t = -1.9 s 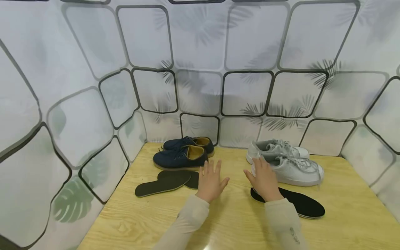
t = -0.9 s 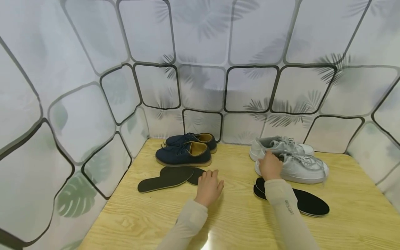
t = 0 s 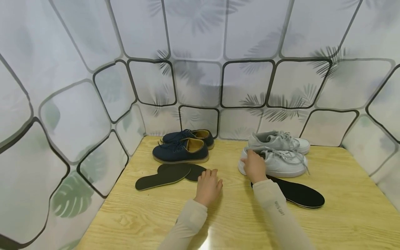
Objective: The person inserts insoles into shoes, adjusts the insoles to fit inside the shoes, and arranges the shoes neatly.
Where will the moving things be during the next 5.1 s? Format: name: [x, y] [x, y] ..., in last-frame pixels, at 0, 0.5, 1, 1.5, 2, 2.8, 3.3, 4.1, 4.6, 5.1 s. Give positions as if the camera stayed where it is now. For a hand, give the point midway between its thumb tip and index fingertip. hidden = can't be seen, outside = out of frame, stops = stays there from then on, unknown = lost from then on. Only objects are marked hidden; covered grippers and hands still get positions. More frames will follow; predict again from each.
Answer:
white sneaker: [275, 163] [261, 163] [248, 170] [246, 178] [253, 185] [267, 194] stops
left hand: [220, 175] [216, 172] [212, 165] [227, 178] [242, 191] [255, 182] [256, 144] [255, 143] [269, 148] [257, 152]
right hand: [245, 155] [232, 162] [221, 177] [229, 197] [250, 211] [282, 175] [283, 165] [292, 143] [271, 135] unknown

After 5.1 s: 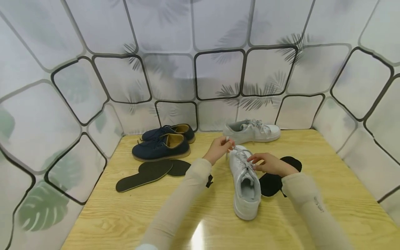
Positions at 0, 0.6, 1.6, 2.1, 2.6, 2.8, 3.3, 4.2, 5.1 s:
black insole with white underside: [275, 179] [275, 179] [275, 179] [273, 178] [277, 177] [278, 178] [276, 177] [275, 175] [245, 161]
left hand: [235, 142] [241, 145] [237, 169] [240, 176] [241, 176] [241, 176] [243, 176] [248, 176] [247, 150]

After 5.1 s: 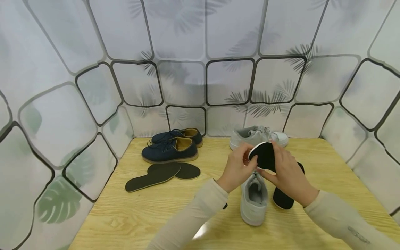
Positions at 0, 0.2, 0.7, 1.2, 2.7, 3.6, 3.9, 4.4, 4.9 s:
black insole with white underside: [265, 156] [272, 159] [289, 200] [287, 199] [261, 204] [257, 201] [256, 200] [251, 191] [251, 188]
left hand: [256, 154] [261, 157] [256, 179] stops
right hand: [264, 155] [268, 156] [275, 173] [274, 193] [249, 194] [256, 191] [251, 191] [254, 199] [257, 194]

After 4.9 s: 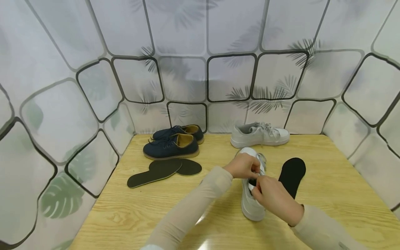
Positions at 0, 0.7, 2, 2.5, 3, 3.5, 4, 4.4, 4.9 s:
white sneaker: [252, 183] [253, 183] [252, 183] [252, 183] [253, 183] [254, 183] [259, 181] [264, 180] [264, 180]
black insole with white underside: [252, 184] [257, 188] [252, 189] [252, 188] [254, 189] [257, 190] [262, 188] [269, 186] [269, 187]
left hand: [257, 175] [257, 174] [256, 175] [257, 175] [257, 175] [246, 176] [252, 179] [249, 170] [239, 134]
right hand: [258, 191] [250, 195] [261, 193] [259, 194] unknown

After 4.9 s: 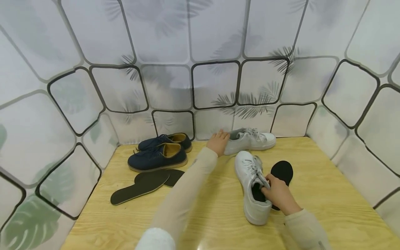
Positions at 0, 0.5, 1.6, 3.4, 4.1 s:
white sneaker: [254, 186] [252, 186] [252, 186] [248, 179] [248, 179]
white sneaker: [248, 140] [234, 145] [216, 170] [225, 184] [227, 190]
black insole with white underside: [282, 175] [282, 175] [282, 175] [286, 174] [254, 164]
left hand: [227, 140] [219, 149] [225, 186] [227, 184] [226, 165]
right hand: [263, 185] [263, 184] [263, 185] [283, 168] [249, 169]

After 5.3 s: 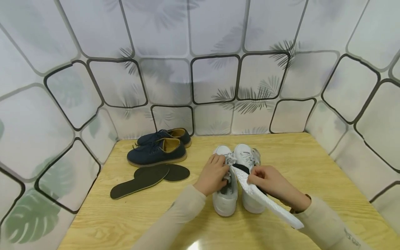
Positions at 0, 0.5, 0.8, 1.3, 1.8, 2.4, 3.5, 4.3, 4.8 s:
black insole with white underside: [261, 195] [246, 198] [238, 190] [235, 197] [236, 207] [230, 201] [223, 188] [223, 184] [220, 185]
right hand: [249, 181] [237, 188] [231, 181] [225, 182] [225, 195] [222, 193] [226, 194] [225, 188] [225, 193]

